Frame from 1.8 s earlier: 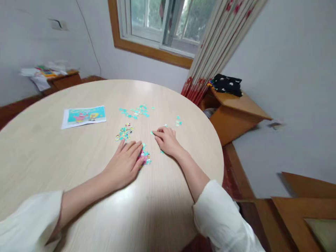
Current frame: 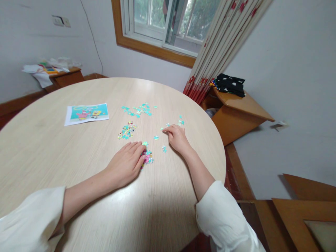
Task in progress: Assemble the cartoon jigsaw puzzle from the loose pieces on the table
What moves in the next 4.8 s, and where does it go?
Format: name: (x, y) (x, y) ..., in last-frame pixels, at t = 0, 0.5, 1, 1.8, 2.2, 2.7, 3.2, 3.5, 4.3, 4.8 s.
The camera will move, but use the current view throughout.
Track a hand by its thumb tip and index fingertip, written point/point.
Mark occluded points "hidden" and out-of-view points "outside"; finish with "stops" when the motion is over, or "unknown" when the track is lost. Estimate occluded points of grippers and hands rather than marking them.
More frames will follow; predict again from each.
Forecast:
right hand: (170, 132)/(162, 133) (172, 133)/(163, 132) (171, 134)/(162, 133) (171, 134)/(162, 133) (172, 134)/(162, 133) (171, 134)/(162, 133) (179, 131)/(170, 127) (182, 131)/(174, 127) (176, 132)/(173, 132) (170, 139)/(169, 137)

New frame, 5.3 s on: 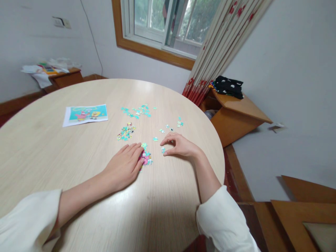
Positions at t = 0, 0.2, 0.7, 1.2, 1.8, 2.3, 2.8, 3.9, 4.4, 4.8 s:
white and blue puzzle piece: (163, 148) (163, 148) (164, 148) (164, 147) (164, 145) (165, 144) (170, 140) stops
left hand: (143, 158)/(144, 151) (143, 158)/(144, 151) (144, 158)/(144, 150) (143, 158)/(144, 151) (143, 158)/(144, 151) (138, 150)/(136, 141) (136, 144)/(135, 133) (133, 141)/(134, 137) stops
right hand: (163, 155)/(161, 148) (163, 154)/(161, 147) (164, 152)/(162, 148) (163, 151)/(163, 149) (164, 142)/(164, 143) (164, 142)/(164, 143) (187, 129)/(181, 126) (185, 133)/(180, 125) (184, 133)/(178, 128) (186, 133)/(182, 125)

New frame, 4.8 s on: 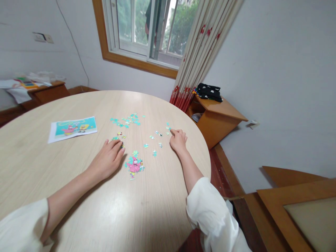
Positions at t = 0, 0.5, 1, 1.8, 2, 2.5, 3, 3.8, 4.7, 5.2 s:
pale green and white puzzle piece: (168, 133) (167, 134) (168, 136) (165, 137) (160, 137) (157, 138) (169, 137) (168, 137) (167, 136) hidden
right hand: (174, 137)/(170, 130) (167, 135)/(167, 133) (168, 137)/(167, 136) (165, 139)/(164, 136) (160, 137)/(159, 134) (156, 137)/(159, 138) (169, 135)/(167, 136) (168, 137)/(166, 137) (169, 136)/(164, 135) (162, 138)/(159, 136)

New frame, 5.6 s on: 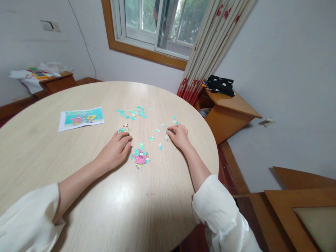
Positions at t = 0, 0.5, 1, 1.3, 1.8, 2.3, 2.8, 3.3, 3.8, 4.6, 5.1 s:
teal and yellow puzzle piece: (158, 130) (158, 130) (158, 132) (159, 134) (158, 134) (158, 135) (147, 144) (144, 147) (145, 147) (156, 139) (160, 140)
left hand: (130, 143)/(133, 141) (131, 143)/(134, 141) (131, 143)/(134, 141) (131, 143)/(134, 142) (131, 143)/(134, 142) (131, 143)/(134, 142) (132, 153)/(141, 156) (131, 156)/(143, 158) stops
right hand: (168, 132)/(167, 130) (166, 132)/(159, 130) (162, 135)/(156, 131) (160, 136)/(157, 134) (159, 136)/(159, 136) (159, 136)/(156, 134) (145, 142)/(147, 142) (141, 149)/(146, 149) (143, 148)/(146, 149) (157, 135)/(159, 139) (162, 133)/(162, 135)

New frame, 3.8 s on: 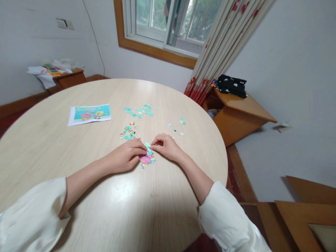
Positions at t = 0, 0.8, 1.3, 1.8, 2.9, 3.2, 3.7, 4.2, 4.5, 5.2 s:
white and blue puzzle piece: (173, 139) (173, 139) (173, 139) (173, 139) (173, 139) (173, 139) (173, 139) (171, 139) (152, 146) (149, 147)
teal and yellow puzzle piece: (150, 146) (162, 139) (165, 139) stops
right hand: (148, 147)/(152, 148) (164, 135)/(165, 139) (168, 133)/(168, 135) (180, 130)/(172, 128) (175, 131)/(171, 130) (179, 131)/(171, 130) (174, 143)/(171, 139) (170, 138)/(171, 137) (149, 144)/(151, 143) (148, 148)/(147, 148)

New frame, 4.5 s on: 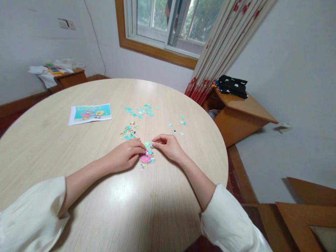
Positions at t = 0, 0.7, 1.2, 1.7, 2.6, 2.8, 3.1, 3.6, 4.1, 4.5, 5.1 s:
white and blue puzzle piece: (152, 146) (149, 147) (172, 136) (150, 146) (178, 135) (178, 138) (177, 140) hidden hidden hidden hidden
right hand: (149, 144)/(151, 143) (148, 148)/(147, 148) (173, 133)/(171, 134) (150, 144)/(148, 146) (178, 132)/(176, 133) (180, 136)/(177, 137) (179, 133)/(177, 133) (169, 129)/(168, 128) (170, 129)/(167, 127) (169, 130)/(167, 129) (168, 130)/(165, 130)

